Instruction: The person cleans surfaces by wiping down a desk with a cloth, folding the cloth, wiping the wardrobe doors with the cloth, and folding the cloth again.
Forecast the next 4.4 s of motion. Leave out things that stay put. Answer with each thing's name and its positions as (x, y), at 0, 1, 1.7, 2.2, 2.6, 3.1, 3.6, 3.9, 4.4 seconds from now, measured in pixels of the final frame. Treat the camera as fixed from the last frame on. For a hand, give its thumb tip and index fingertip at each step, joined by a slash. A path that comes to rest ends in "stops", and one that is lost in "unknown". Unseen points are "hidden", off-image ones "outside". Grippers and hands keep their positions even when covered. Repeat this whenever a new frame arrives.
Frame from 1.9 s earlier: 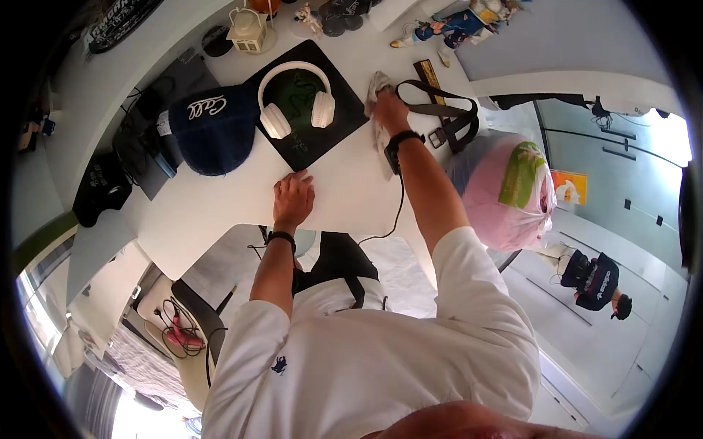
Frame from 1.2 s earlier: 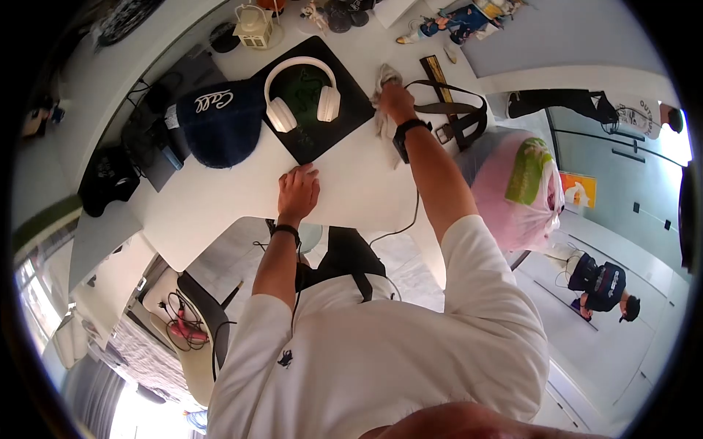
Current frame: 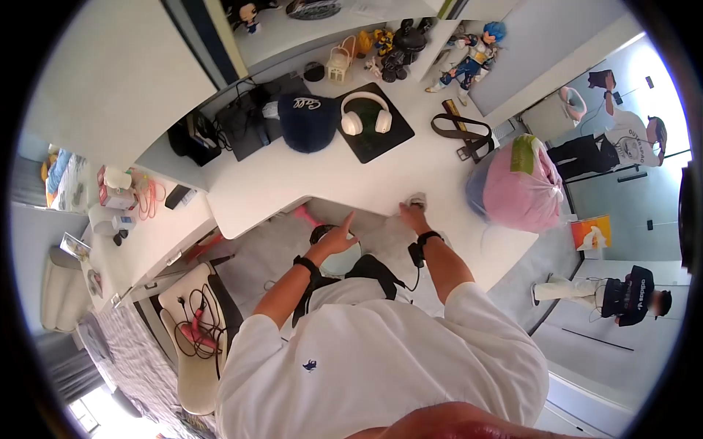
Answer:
light grey cleaning cloth: (415, 202) (448, 225) (404, 198) (329, 181) (248, 200) (271, 193) (272, 198) (266, 204) (333, 197)
left hand: (358, 241)/(353, 212) (436, 229)/(452, 219) (389, 217)/(399, 198) (326, 207)/(319, 184) (252, 216)/(243, 202) (265, 203)/(261, 186) (266, 214)/(261, 204) (253, 224)/(249, 216) (344, 216)/(338, 194)
right hand: (398, 206)/(405, 209) (458, 238)/(457, 233) (400, 210)/(407, 208) (329, 198)/(336, 192) (284, 206)/(282, 201) (398, 223)/(401, 207) (287, 209)/(272, 190) (269, 200)/(264, 182) (344, 195)/(347, 189)

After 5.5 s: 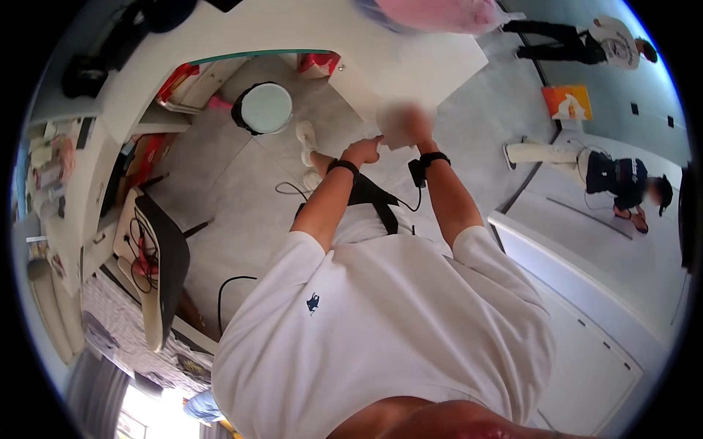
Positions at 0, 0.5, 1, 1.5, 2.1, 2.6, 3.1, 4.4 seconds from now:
light grey cleaning cloth: (395, 124) (386, 118) (376, 89) (378, 80) (404, 121) (408, 105) (470, 64) (438, 96)
left hand: (374, 155)/(381, 136) (387, 136)/(373, 119) (377, 102)/(369, 86) (381, 86)/(373, 80) (399, 137)/(397, 116) (404, 129)/(402, 118) (463, 75)/(465, 67) (431, 110)/(429, 89)
right hand: (404, 119)/(408, 112) (396, 111)/(397, 104) (380, 86)/(381, 82) (381, 77)/(385, 74) (409, 113)/(411, 107) (416, 108)/(410, 94) (477, 70)/(476, 56) (458, 109)/(452, 100)

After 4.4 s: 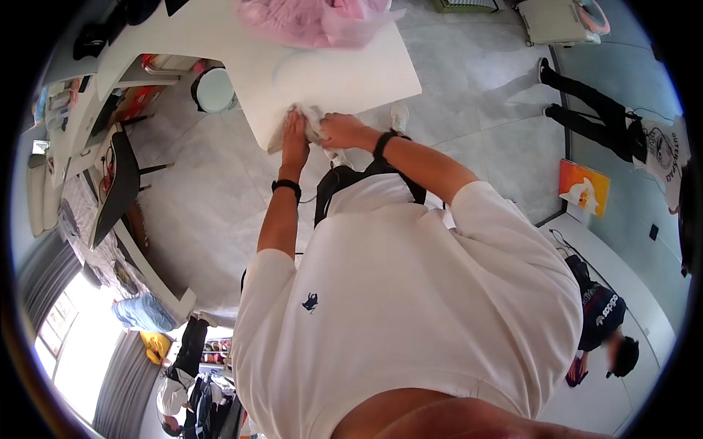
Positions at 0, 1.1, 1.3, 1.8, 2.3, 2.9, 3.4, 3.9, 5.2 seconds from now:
light grey cleaning cloth: (308, 123) (397, 82) (393, 93) (391, 75) (403, 92) (389, 68) (401, 88) (391, 52) (395, 39)
left hand: (301, 136)/(300, 113) (397, 96)/(396, 83) (399, 109)/(402, 105) (395, 94)/(395, 85) (409, 111)/(408, 102) (398, 88)/(399, 84) (405, 110)/(409, 106) (406, 73)/(401, 55) (414, 60)/(403, 47)
right hand: (322, 144)/(327, 130) (412, 93)/(406, 76) (407, 104)/(401, 92) (402, 83)/(396, 72) (417, 105)/(405, 91) (408, 81)/(400, 73) (415, 99)/(407, 94) (405, 55)/(396, 46) (408, 45)/(394, 28)

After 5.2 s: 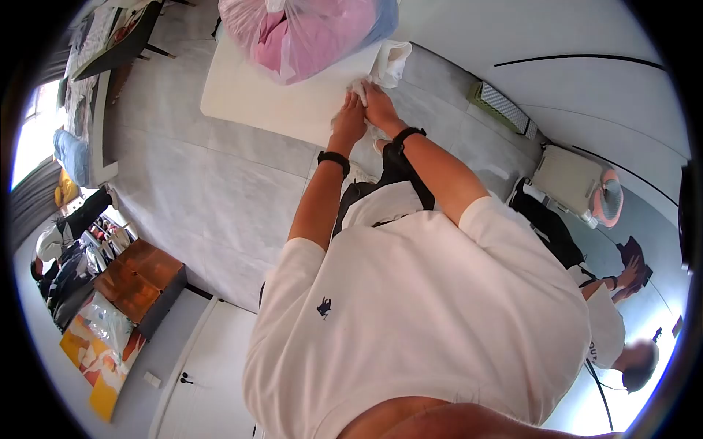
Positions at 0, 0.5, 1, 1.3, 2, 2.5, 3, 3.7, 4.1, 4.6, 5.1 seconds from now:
light grey cleaning cloth: (357, 90) (376, 57) (350, 99) (328, 133) (231, 130) (217, 97) (227, 99) (128, 119) (119, 100) (110, 76) (86, 89)
left hand: (359, 119)/(361, 101) (375, 81)/(376, 63) (351, 123)/(353, 103) (325, 157)/(329, 143) (245, 135)/(247, 134) (233, 116)/(213, 90) (222, 113)/(229, 88) (133, 127)/(134, 120) (113, 100)/(114, 98) (96, 78)/(104, 72) (90, 93)/(95, 87)
right hand: (362, 102)/(364, 80) (376, 67)/(374, 50) (353, 107)/(358, 99) (331, 140)/(336, 133) (229, 125)/(229, 114) (213, 103)/(220, 95) (226, 109)/(233, 95) (125, 125)/(126, 113) (130, 91)/(129, 81) (119, 74)/(129, 69) (78, 91)/(84, 85)

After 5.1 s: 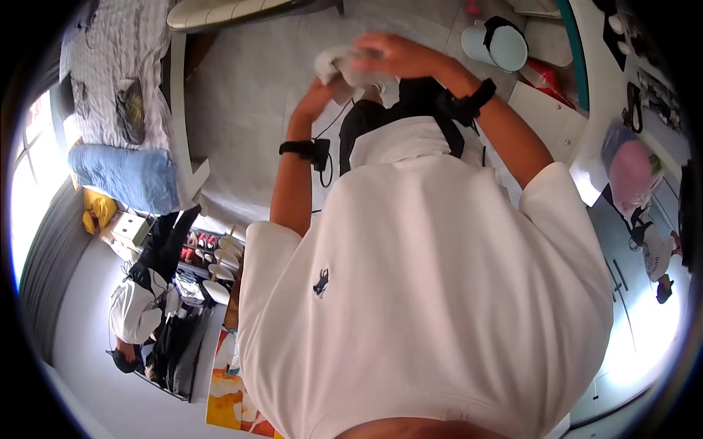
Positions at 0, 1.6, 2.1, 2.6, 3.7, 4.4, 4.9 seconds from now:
light grey cleaning cloth: (343, 65) hidden (221, 39) outside hidden outside outside

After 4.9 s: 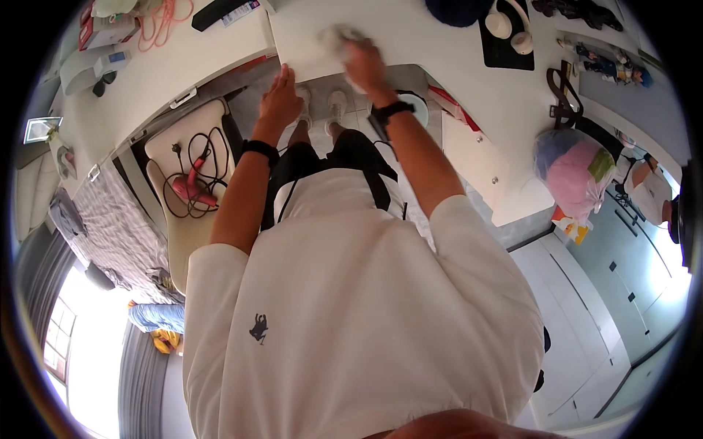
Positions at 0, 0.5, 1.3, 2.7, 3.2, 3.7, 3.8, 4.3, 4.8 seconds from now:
light grey cleaning cloth: (342, 41) (408, 51) (381, 62) (410, 52) (420, 50) (377, 49) (377, 50) (385, 43) (344, 23)
left hand: (296, 99)/(289, 70) (293, 96)/(289, 70) (296, 99)/(289, 69) (298, 98)/(289, 68) (294, 97)/(290, 69) (293, 94)/(290, 70) (293, 95)/(291, 70) (340, 90)/(331, 43) (347, 49)/(335, 19)
right hand: (351, 58)/(346, 46) (394, 68)/(400, 58) (386, 79)/(388, 71) (406, 62)/(418, 54) (416, 59)/(429, 50) (380, 56)/(387, 46) (384, 57)/(390, 45) (374, 44)/(389, 39) (466, 66)/(467, 63)

